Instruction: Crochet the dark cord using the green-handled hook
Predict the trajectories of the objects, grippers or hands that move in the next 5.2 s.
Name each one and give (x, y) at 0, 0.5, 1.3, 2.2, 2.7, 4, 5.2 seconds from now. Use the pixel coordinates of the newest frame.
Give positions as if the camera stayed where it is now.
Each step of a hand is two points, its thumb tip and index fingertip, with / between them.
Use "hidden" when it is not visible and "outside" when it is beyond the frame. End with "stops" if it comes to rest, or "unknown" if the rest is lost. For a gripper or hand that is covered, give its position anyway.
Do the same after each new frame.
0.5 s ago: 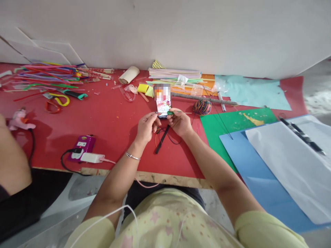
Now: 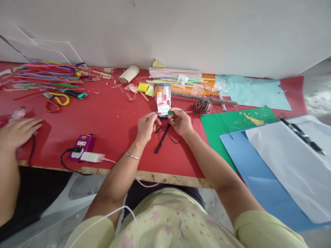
left hand: (157, 113)/(161, 115) (158, 114)/(161, 117) (162, 116)/(163, 117) (162, 116)/(163, 116) stops

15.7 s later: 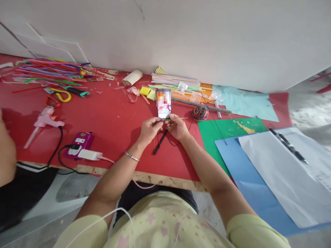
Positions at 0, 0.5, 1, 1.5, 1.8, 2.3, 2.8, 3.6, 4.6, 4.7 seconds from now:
green-handled crochet hook: (169, 119) (170, 119) (170, 119) (169, 119) (169, 119) (169, 119) (171, 118) (168, 115) (182, 125) (182, 125)
dark cord: (163, 122) (163, 122) (162, 122) (162, 122) (163, 122) (163, 122) (158, 124) (155, 125) (166, 124) (166, 123)
left hand: (164, 122)/(163, 122) (164, 122)/(163, 122) (161, 119)/(163, 122) (162, 120)/(163, 122) (162, 121)/(163, 123) (162, 121)/(163, 122) (157, 117)/(160, 121) (155, 116)/(159, 119) (163, 120)/(166, 126) (163, 120)/(166, 125)
right hand: (169, 116)/(168, 117) (170, 116)/(169, 116) (171, 116)/(169, 116) (170, 116)/(168, 116) (170, 116)/(169, 117) (170, 116)/(169, 117) (169, 119)/(166, 113) (169, 118)/(169, 111) (173, 122)/(169, 121) (173, 121)/(170, 121)

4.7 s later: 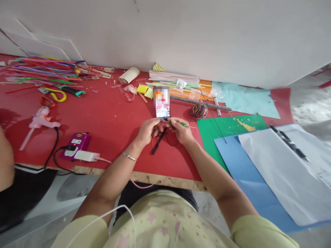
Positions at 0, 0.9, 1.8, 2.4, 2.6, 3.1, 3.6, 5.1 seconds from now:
left hand: (160, 120)/(164, 124) (160, 119)/(162, 123) (160, 119)/(158, 128) (160, 119)/(158, 129) (161, 120)/(163, 124) (162, 122)/(165, 121) (162, 122)/(164, 122) (159, 120)/(161, 121)

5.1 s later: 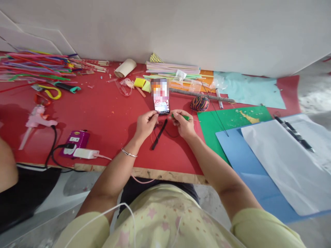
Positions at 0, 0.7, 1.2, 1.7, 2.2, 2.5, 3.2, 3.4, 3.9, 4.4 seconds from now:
green-handled crochet hook: (183, 118) (178, 121) (179, 122) (180, 122) (179, 122) (177, 123) (174, 123) (175, 123) (184, 121) (179, 114)
dark cord: (162, 115) (161, 115) (161, 116) (162, 116) (165, 122) (166, 124) (165, 124) (165, 124) (164, 123) (162, 121)
right hand: (174, 112)/(171, 113) (168, 117)/(165, 115) (169, 118)/(166, 115) (172, 116)/(167, 116) (167, 119)/(166, 122) (168, 122)/(166, 124) (168, 123)/(166, 123) (167, 121)/(166, 123) (196, 110)/(178, 112) (192, 107)/(176, 112)

